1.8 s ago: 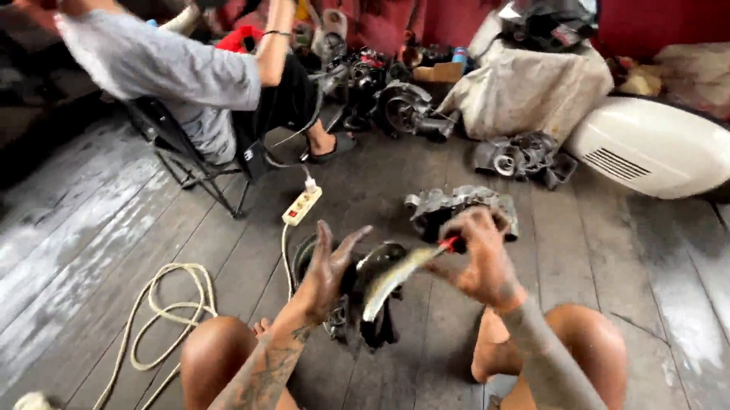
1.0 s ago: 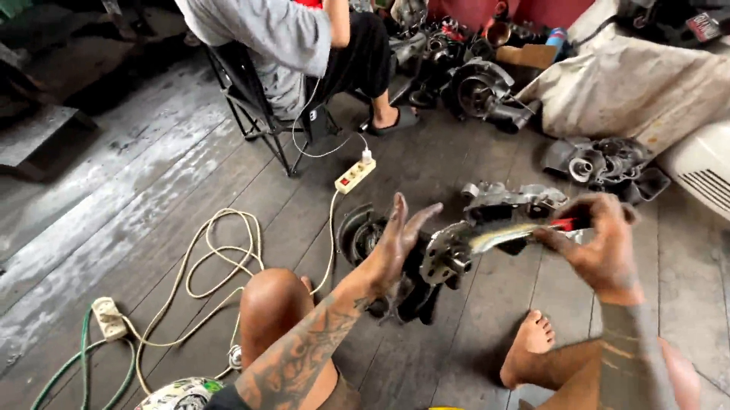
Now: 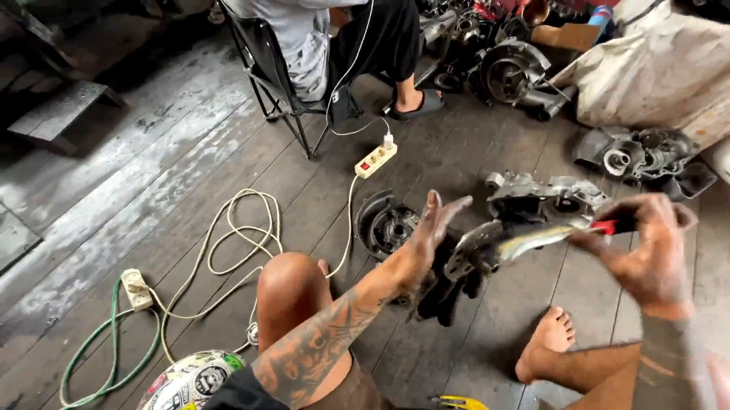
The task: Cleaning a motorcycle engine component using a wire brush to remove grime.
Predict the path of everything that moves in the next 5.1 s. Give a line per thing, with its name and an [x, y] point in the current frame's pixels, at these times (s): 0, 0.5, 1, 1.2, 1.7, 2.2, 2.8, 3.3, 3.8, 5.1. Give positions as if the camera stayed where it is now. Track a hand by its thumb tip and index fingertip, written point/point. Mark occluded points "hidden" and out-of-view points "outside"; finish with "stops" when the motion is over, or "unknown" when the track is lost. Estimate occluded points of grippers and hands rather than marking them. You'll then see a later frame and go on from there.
wire brush with red handle: [567, 231] [567, 227] [533, 244] [480, 281] [539, 269] [608, 240] [544, 248] [509, 258] [474, 279] [562, 245]
perforated metal disc with shaft: [474, 251] [468, 252] [467, 265] [457, 265] [444, 269] [463, 269] [484, 252] [464, 258] [461, 265] [489, 251]
dark greasy rag: [440, 296] [446, 299] [456, 316] [464, 313] [472, 317] [459, 315] [489, 310] [464, 304] [460, 311] [463, 272]
left hand: [425, 196]/[475, 197] [406, 190]/[474, 207] [406, 196]/[458, 206] [415, 194]/[472, 211] [401, 190]/[469, 211] [422, 189]/[488, 220] [448, 177]/[515, 211] [430, 189]/[489, 213] [431, 186]/[482, 208] [449, 182]/[506, 206]
right hand: [568, 244]/[597, 219] [561, 242]/[595, 219] [531, 252]/[566, 224] [477, 292]/[499, 251] [546, 287]/[570, 248] [598, 257]/[638, 229] [537, 262]/[577, 232] [513, 267]/[550, 237] [482, 283]/[514, 248] [558, 264]/[596, 229]

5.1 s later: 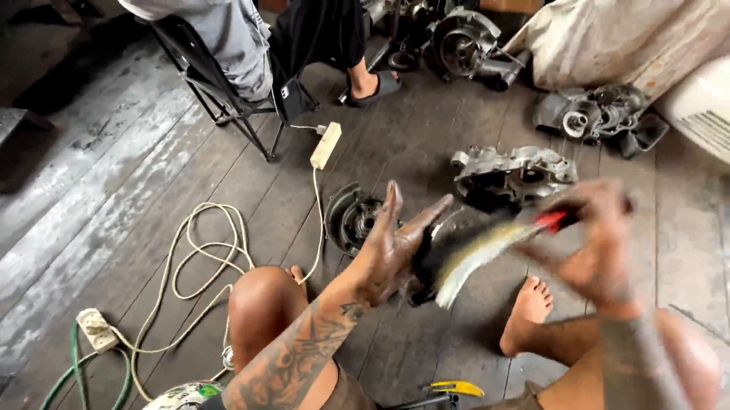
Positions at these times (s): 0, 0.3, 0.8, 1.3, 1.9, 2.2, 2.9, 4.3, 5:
wire brush with red handle: [519, 232] [545, 213] [540, 209] [536, 205] [478, 263] [523, 208] [474, 243] [483, 228] [477, 234]
perforated metal disc with shaft: [443, 253] [455, 249] [447, 245] [442, 245] [427, 257] [420, 246] [422, 239] [418, 243] [426, 240]
dark greasy rag: [419, 279] [424, 274] [410, 290] [409, 269] [396, 288] [394, 272] stops
left hand: [388, 187]/[457, 199] [389, 189]/[462, 202] [376, 188]/[452, 198] [375, 187]/[444, 200] [356, 201]/[429, 204] [346, 198]/[425, 202] [351, 195]/[426, 200] [348, 194]/[429, 204] [354, 189]/[435, 202]
right hand: [516, 252]/[550, 211] [543, 232]/[572, 197] [546, 222]/[575, 195] [541, 214]/[567, 182] [484, 272]/[506, 232] [525, 224]/[556, 188] [479, 263]/[496, 215] [493, 248]/[513, 205] [488, 249]/[506, 207]

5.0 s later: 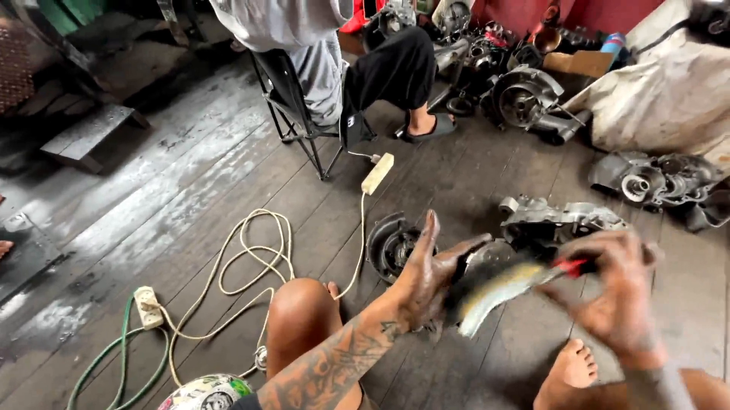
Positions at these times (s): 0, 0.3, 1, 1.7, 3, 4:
wire brush with red handle: [533, 276] [576, 252] [529, 285] [552, 255] [537, 315] outside
perforated metal disc with shaft: [485, 271] [495, 272] [484, 286] [434, 212] [434, 361] outside
dark greasy rag: [447, 300] [463, 316] [455, 327] [416, 276] outside outside
left hand: [427, 213]/[495, 238] [431, 210]/[502, 232] [444, 231]/[496, 242] [433, 207]/[433, 196] [421, 353]/[415, 317] outside
right hand: [543, 292]/[566, 254] [585, 274]/[610, 247] [545, 286]/[561, 262] [575, 278]/[557, 258] [526, 376]/[552, 329] outside

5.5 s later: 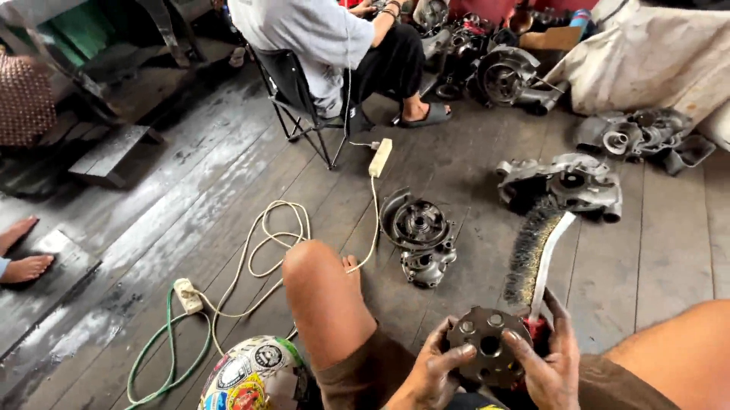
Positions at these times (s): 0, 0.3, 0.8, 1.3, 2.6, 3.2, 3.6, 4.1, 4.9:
wire brush with red handle: [538, 279] [536, 277] [536, 243] [563, 114] [524, 216] [546, 192] [526, 210] [531, 202] [516, 208]
perforated metal disc with shaft: [489, 346] [493, 343] [496, 293] [457, 170] [487, 212] [482, 212] [479, 215] [483, 224] [479, 218]
dark greasy rag: [460, 379] [470, 386] [482, 344] [454, 235] [464, 251] [467, 252] [457, 248] [455, 254] [451, 250]
left hand: [471, 342]/[467, 332] [472, 345]/[486, 313] [471, 288]/[485, 266] [419, 174]/[444, 168] [472, 217]/[472, 196] [474, 216]/[477, 197] [473, 214]/[477, 200] [477, 207]/[492, 204] [471, 214]/[486, 205]
right hand: [507, 335]/[542, 288] [513, 331]/[537, 285] [518, 277]/[544, 245] [567, 142]/[568, 125] [521, 226]/[527, 186] [536, 202]/[550, 170] [524, 218]/[539, 178] [523, 213]/[543, 176] [509, 220]/[518, 193]

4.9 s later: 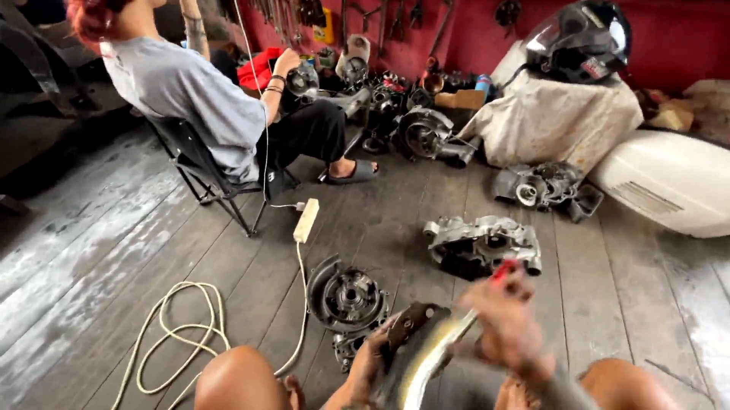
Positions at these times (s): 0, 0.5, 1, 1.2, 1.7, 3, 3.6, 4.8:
wire brush with red handle: [452, 331] [480, 287] [481, 295] [483, 289] [438, 364] [525, 364] [537, 332] hidden
perforated metal disc with shaft: [413, 334] [418, 333] [417, 334] [409, 331] [404, 329] [475, 333] [484, 306] hidden
dark greasy rag: [384, 380] [389, 367] [388, 367] [393, 377] [376, 357] [341, 382] [309, 318] [397, 357]
left hand: [403, 334]/[420, 311] [400, 325]/[411, 303] [399, 334]/[404, 305] [387, 324]/[393, 300] [390, 313]/[397, 296] [337, 346]/[323, 356] [288, 310]/[307, 291] [384, 323]/[402, 333]
right hand: [447, 351]/[453, 309] [477, 295]/[489, 262] [494, 272]/[503, 261] [491, 267]/[482, 271] [423, 331]/[415, 335] [501, 335]/[478, 327] [518, 320]/[514, 304] unknown

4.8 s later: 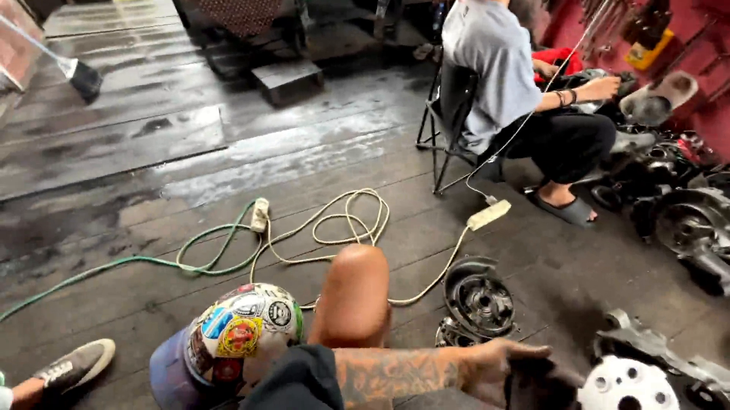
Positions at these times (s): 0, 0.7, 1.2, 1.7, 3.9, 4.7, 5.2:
dark greasy rag: [538, 385] [529, 378] [522, 386] [523, 391] [451, 378] [458, 385] [455, 379]
left hand: [548, 350]/[562, 373] [538, 342]/[561, 361] [520, 326]/[526, 337] [536, 343]/[554, 372] [397, 341]/[392, 329] stops

